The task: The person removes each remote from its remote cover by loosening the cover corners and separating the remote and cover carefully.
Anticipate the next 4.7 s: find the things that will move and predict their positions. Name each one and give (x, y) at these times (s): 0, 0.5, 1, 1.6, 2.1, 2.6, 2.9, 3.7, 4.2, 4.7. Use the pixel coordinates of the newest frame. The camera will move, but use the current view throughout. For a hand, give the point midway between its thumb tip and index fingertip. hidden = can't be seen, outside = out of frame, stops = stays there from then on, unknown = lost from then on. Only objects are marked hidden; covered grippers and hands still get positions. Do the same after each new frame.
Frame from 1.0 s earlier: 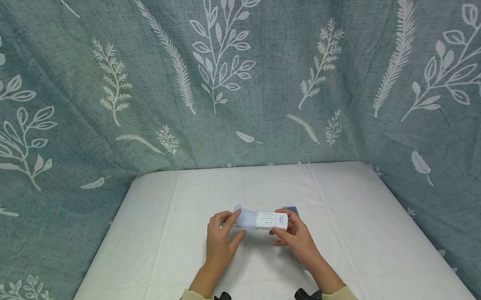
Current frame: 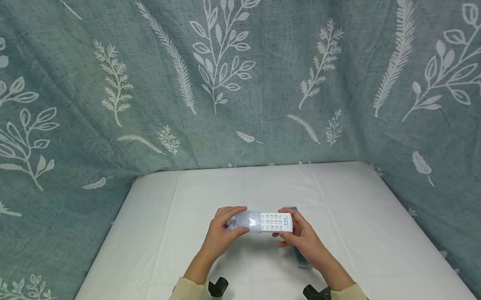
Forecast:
left hand: (254, 216) (252, 222) (250, 222) (250, 223) (249, 223) (246, 224) stops

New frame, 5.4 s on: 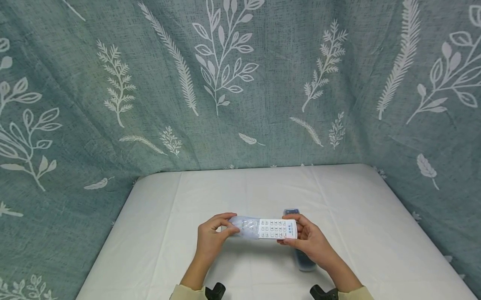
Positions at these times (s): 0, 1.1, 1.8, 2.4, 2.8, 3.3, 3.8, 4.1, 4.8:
left hand: (243, 226) (240, 225) (238, 225) (237, 225) (237, 224) (236, 225) (233, 225) stops

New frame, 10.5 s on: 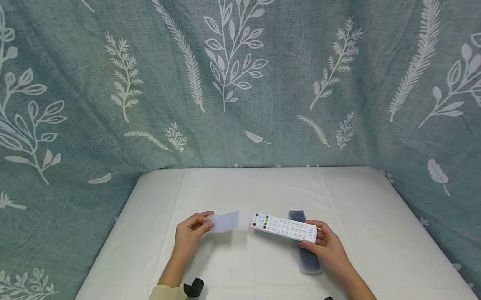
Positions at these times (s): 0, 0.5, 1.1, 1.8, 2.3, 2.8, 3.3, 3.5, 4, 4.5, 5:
white remote control: (283, 227) (274, 221) (265, 220) (258, 227) (255, 228) (255, 230) (255, 229) (254, 229) (251, 231) (244, 232) (241, 231)
translucent silicone remote cover: (223, 222) (221, 227) (222, 231) (225, 231) (225, 231) (225, 231) (225, 230) (225, 230) (223, 230) (216, 231) (215, 229)
left hand: (219, 220) (217, 222) (220, 224) (223, 217) (221, 218) (221, 221) (230, 224) (231, 225) (228, 227) (222, 226) (221, 224)
right hand: (305, 228) (293, 224) (283, 224) (273, 236) (268, 239) (269, 235) (265, 226) (263, 228) (258, 230) (250, 231) (245, 231)

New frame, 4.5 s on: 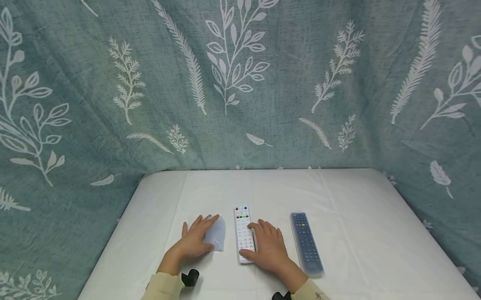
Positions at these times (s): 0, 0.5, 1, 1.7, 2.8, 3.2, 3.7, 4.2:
left hand: (222, 229) (221, 226) (221, 227) (232, 212) (286, 221) (295, 230) (304, 239) (305, 240)
right hand: (250, 234) (245, 234) (246, 235) (256, 229) (305, 222) (313, 228) (314, 233) (313, 232)

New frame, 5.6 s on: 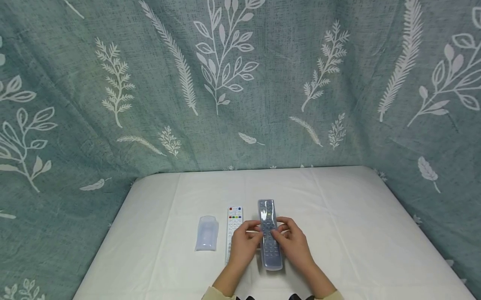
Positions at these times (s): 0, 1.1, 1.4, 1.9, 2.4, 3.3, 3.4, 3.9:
dark remote in translucent cover: (270, 234) (266, 232) (268, 229) (267, 223) (267, 223) (264, 228) (264, 230) (265, 232)
left hand: (267, 225) (263, 222) (263, 220) (260, 217) (263, 217) stops

